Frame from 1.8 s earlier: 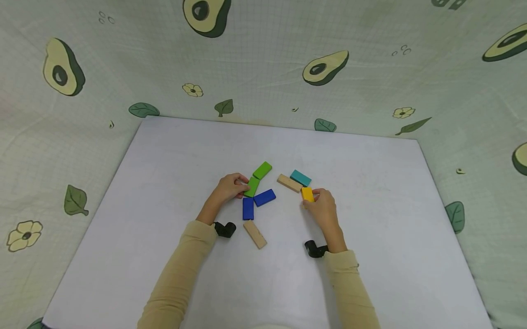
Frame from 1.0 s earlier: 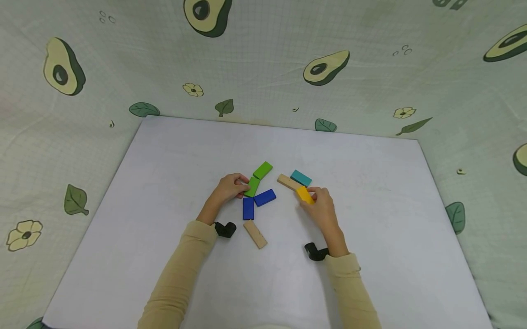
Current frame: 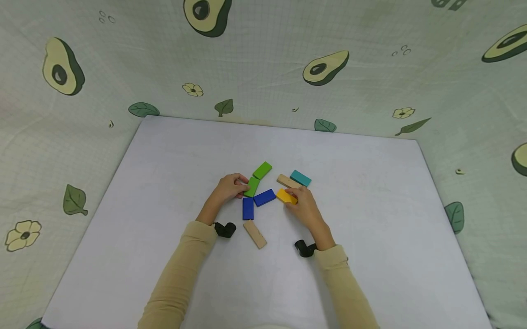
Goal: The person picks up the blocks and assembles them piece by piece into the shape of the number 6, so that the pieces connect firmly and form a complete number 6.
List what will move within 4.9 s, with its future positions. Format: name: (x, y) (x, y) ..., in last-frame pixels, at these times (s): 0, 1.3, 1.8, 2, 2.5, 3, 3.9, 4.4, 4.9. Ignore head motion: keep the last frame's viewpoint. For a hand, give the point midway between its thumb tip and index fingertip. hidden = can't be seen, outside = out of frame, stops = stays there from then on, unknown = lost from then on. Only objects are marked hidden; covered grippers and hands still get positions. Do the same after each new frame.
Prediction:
right hand: (287, 199) (286, 199) (285, 199) (283, 196) (272, 198) (266, 201) (266, 199) (286, 185) (294, 185)

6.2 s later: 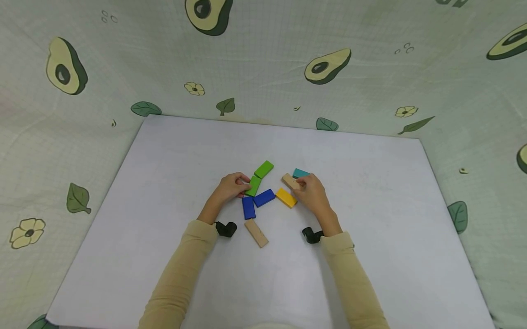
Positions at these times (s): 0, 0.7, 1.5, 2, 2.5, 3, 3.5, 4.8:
plain wooden block: (291, 183) (303, 202) (305, 213) (300, 217) (299, 219) stops
right hand: (297, 188) (309, 207) (310, 219) (303, 217) (303, 220) stops

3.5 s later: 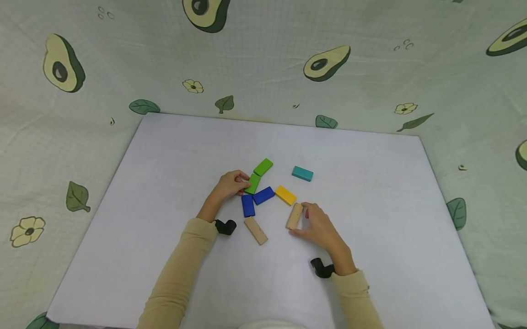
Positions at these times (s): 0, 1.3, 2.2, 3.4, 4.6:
right hand: (298, 220) (299, 219) (309, 195) (314, 177) (314, 177)

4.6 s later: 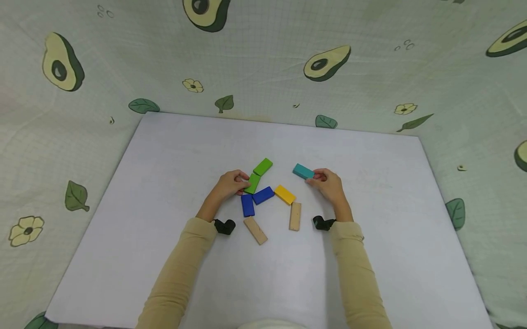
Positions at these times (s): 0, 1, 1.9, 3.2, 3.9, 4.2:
teal block: (303, 172) (294, 198) (279, 229) (279, 234) stops
right hand: (314, 177) (305, 203) (290, 231) (289, 235) stops

